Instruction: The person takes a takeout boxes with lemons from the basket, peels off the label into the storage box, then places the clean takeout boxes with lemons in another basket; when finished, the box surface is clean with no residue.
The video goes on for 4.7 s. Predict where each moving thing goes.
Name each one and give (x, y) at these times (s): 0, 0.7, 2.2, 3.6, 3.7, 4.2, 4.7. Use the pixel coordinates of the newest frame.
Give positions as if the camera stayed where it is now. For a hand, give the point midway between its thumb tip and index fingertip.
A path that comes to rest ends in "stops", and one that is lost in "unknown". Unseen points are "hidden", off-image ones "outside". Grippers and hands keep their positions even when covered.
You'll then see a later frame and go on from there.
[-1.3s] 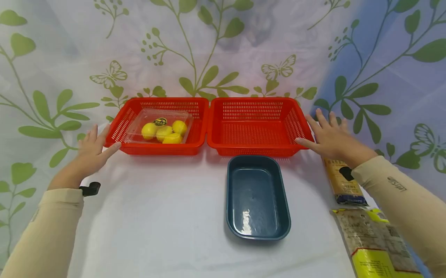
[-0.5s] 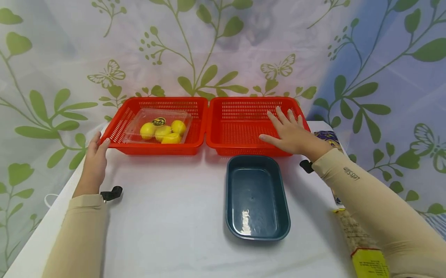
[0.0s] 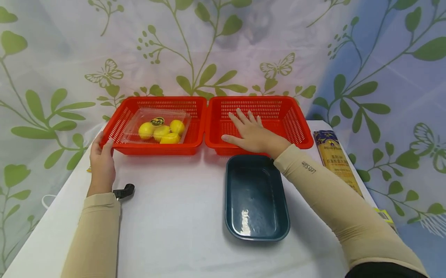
clear plastic takeout box with lemons: (157, 127) (157, 127) (156, 127) (153, 118) (153, 117) (153, 122) (153, 147)
round black and gold sticker label: (157, 121) (157, 121) (158, 121) (156, 108) (156, 107) (156, 111) (159, 137)
right hand: (229, 126) (184, 129) (176, 122) (180, 110) (182, 109) (187, 114) (193, 140)

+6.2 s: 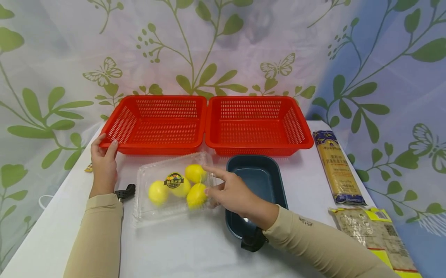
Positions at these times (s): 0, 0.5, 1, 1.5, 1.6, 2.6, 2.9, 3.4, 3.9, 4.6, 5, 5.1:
clear plastic takeout box with lemons: (174, 186) (169, 192) stops
left hand: (110, 136) (111, 136) (110, 137) (92, 137) (88, 137) (146, 183) stops
right hand: (205, 179) (201, 186) (201, 188) (200, 189) (200, 189) (200, 189) (200, 188) (202, 185) (179, 184) stops

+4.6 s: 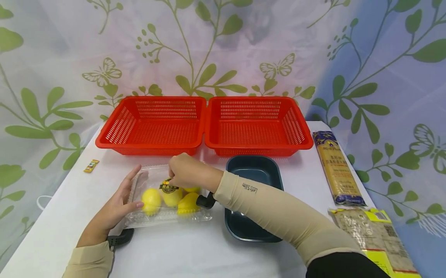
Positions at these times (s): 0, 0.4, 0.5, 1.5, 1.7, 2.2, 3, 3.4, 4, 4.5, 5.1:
round black and gold sticker label: (169, 186) (169, 187) (169, 187) (175, 182) (181, 179) (204, 179) (246, 189) (250, 190) stops
right hand: (175, 184) (177, 184) (177, 184) (182, 178) (189, 175) (213, 175) (251, 184) (255, 185) (254, 186) (251, 179) (253, 153)

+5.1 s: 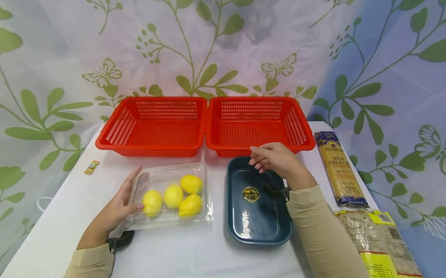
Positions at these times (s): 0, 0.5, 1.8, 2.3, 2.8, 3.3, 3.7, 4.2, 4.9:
clear plastic takeout box with lemons: (169, 195) (169, 195) (169, 195) (169, 195) (169, 192) (163, 191) (165, 159) (202, 126) (245, 115)
left hand: (144, 186) (144, 186) (145, 184) (142, 181) (136, 180) (125, 175) (123, 144) (166, 107) (217, 97)
right hand: (254, 154) (284, 147) (298, 143) stops

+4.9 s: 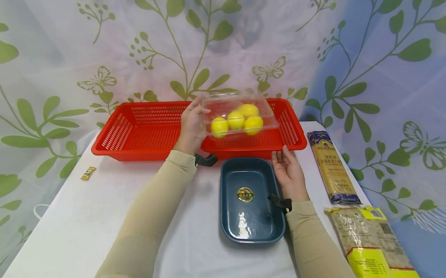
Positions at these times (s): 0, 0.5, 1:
clear plastic takeout box with lemons: (237, 117) (245, 126) (257, 131)
left hand: (209, 101) (225, 107) (235, 119)

